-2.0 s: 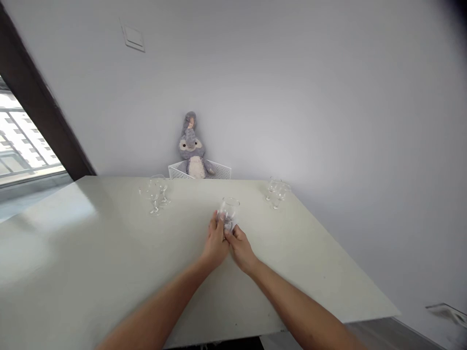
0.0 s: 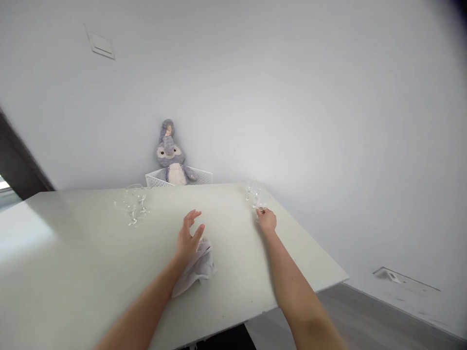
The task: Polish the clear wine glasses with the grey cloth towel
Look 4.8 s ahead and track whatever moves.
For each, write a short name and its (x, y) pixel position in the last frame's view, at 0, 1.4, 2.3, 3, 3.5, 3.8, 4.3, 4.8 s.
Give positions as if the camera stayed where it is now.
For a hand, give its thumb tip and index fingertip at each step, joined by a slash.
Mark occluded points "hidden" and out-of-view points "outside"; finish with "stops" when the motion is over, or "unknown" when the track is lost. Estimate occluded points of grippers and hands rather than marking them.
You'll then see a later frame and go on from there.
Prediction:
grey cloth towel: (197, 266) (235, 299) (213, 247) (205, 238) (205, 247) (214, 235) (206, 237) (209, 234)
clear wine glass: hidden (131, 209) (139, 207) (196, 217) (199, 220) (199, 227) stops
left hand: (203, 225)/(196, 212) (162, 221)/(158, 220) (127, 213)/(138, 215) (199, 221)/(197, 214) (203, 226)/(206, 216) (202, 223)/(207, 224) (200, 221)/(209, 222) (201, 223)/(204, 221)
right hand: (259, 210)/(259, 212) (243, 300)/(247, 301) (209, 225)/(208, 231) (206, 236)/(201, 226) (211, 229)/(206, 232) (205, 239)/(204, 242) stops

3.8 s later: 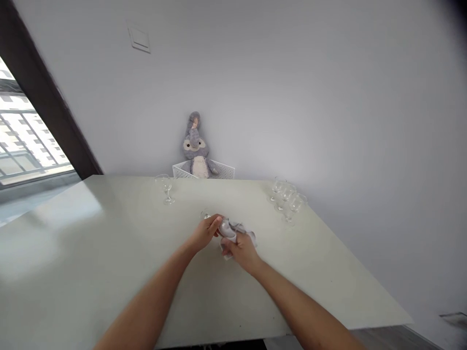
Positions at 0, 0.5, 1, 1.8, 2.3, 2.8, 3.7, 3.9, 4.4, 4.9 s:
grey cloth towel: (235, 234) (227, 236) (230, 232) (245, 217) (239, 224) (236, 226) (233, 227) (235, 222) (216, 236) (218, 247)
clear wine glass: (220, 225) (221, 226) (221, 225) (220, 213) (238, 232) (235, 212) (223, 219) (218, 213) (186, 206) (231, 224)
left hand: (223, 221)/(228, 222) (221, 218)/(230, 220) (222, 220)/(225, 218) (210, 219)/(211, 215) (229, 233)/(229, 232) (227, 224)/(227, 215) (229, 220)/(226, 211) (222, 214)/(218, 208) (190, 203)/(179, 199) (236, 234)/(226, 209)
right hand: (225, 237)/(224, 240) (224, 239)/(223, 242) (224, 237)/(226, 242) (241, 225)/(237, 222) (239, 222)/(234, 222) (244, 218)/(239, 216) (230, 231)/(231, 234) (233, 234)/(226, 225) (215, 253)/(209, 240) (230, 232)/(226, 228)

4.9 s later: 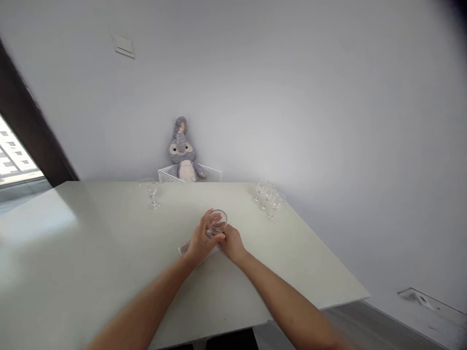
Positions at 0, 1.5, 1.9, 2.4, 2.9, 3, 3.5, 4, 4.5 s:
grey cloth towel: (186, 249) (186, 249) (186, 249) (186, 249) (186, 249) (186, 249) (197, 242) (214, 232) (225, 216)
clear wine glass: (217, 224) (227, 214) (243, 214) (286, 218) stops
clear wine glass: (152, 193) (152, 193) (152, 193) (152, 193) (152, 193) (152, 193) (153, 194) (153, 194) (201, 208)
left hand: (222, 233)/(212, 210) (212, 226)/(208, 210) (212, 225)/(206, 210) (199, 216)/(193, 206) (150, 208)/(147, 208) (147, 205)/(148, 206) (139, 198)/(147, 196) (146, 193)/(154, 194) (191, 204)/(198, 206)
right hand: (216, 232)/(213, 229) (220, 227)/(218, 228) (236, 222)/(236, 221) (280, 225)/(279, 225) (270, 234)/(268, 230) (243, 242)/(238, 239) (197, 255)/(189, 249) (230, 211)/(216, 222) (239, 204)/(229, 204)

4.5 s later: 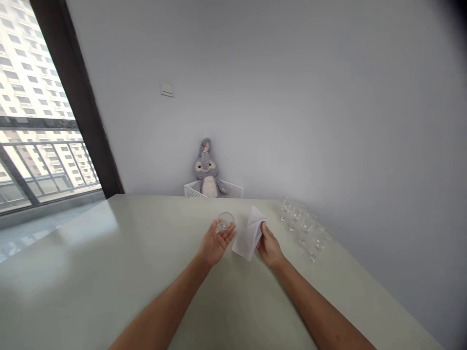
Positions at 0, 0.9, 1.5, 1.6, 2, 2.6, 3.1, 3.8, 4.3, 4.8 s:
grey cloth towel: (249, 234) (241, 232) (243, 228) (245, 237) (234, 246) (232, 256) (232, 255) (234, 252) (232, 252) (244, 258)
clear wine glass: (225, 224) (220, 231) (218, 229) (214, 226) (218, 232) (227, 237) (227, 239) (226, 234) (229, 235) (240, 242)
left hand: (215, 219)/(222, 222) (220, 227)/(218, 225) (230, 237)/(223, 224) (226, 234)/(217, 222) (227, 232)/(219, 224) (235, 239)/(234, 231) (233, 235)/(237, 231) (233, 236)/(235, 227) (232, 234)/(234, 224) (229, 244)/(232, 237)
right hand: (263, 222)/(253, 222) (247, 237)/(241, 233) (255, 229)/(251, 237) (261, 225)/(258, 233) (246, 240)/(238, 232) (237, 247)/(231, 242) (232, 255)/(230, 247) (236, 260)/(230, 242) (235, 256)/(232, 243) (248, 253)/(240, 243)

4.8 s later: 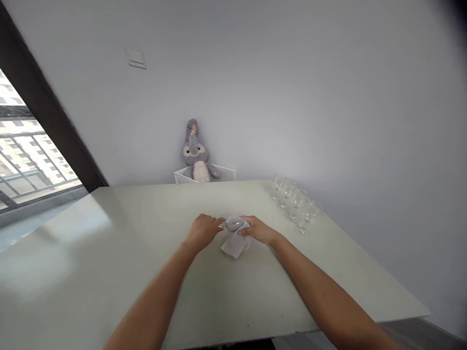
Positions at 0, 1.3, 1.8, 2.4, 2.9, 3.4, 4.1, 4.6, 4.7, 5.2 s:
grey cloth towel: (236, 239) (234, 233) (234, 230) (239, 254) (229, 228) (229, 234) (224, 242) stops
clear wine glass: (231, 225) (232, 217) (231, 214) (220, 220) (210, 213) (213, 208) (229, 228) (299, 232) (316, 233) (323, 229)
left hand: (222, 228)/(224, 221) (229, 229)/(224, 211) (230, 229)/(232, 211) (215, 219)/(227, 212) (212, 210)/(208, 208) (213, 211)/(206, 202) (236, 235)/(223, 214) (237, 238)/(233, 218) stops
right hand: (240, 234)/(232, 225) (239, 218)/(232, 224) (235, 219)/(230, 221) (233, 232)/(227, 240) (238, 224)/(234, 223) (223, 236)/(218, 232) (229, 230)/(227, 218) (288, 238)/(288, 235) (304, 241)/(304, 238) (316, 239)/(316, 234)

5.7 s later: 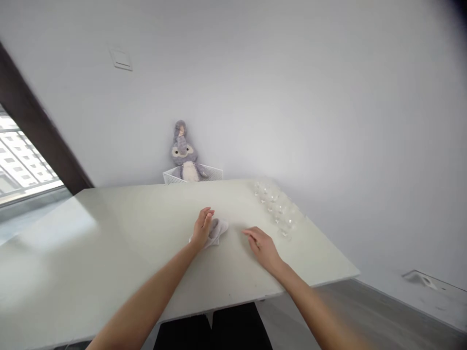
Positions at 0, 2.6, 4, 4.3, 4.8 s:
grey cloth towel: (213, 232) (127, 254) (212, 267) (194, 278) (194, 278)
clear wine glass: (290, 223) (290, 223) (290, 223) (289, 220) (248, 220)
left hand: (209, 214)/(211, 208) (164, 297)/(168, 293) (203, 278)/(208, 259) (184, 279)/(186, 263) (216, 255)/(217, 241)
right hand: (251, 239)/(241, 235) (116, 274)/(115, 256) (280, 240)/(278, 236) (285, 232)/(287, 224) (282, 222)/(287, 215)

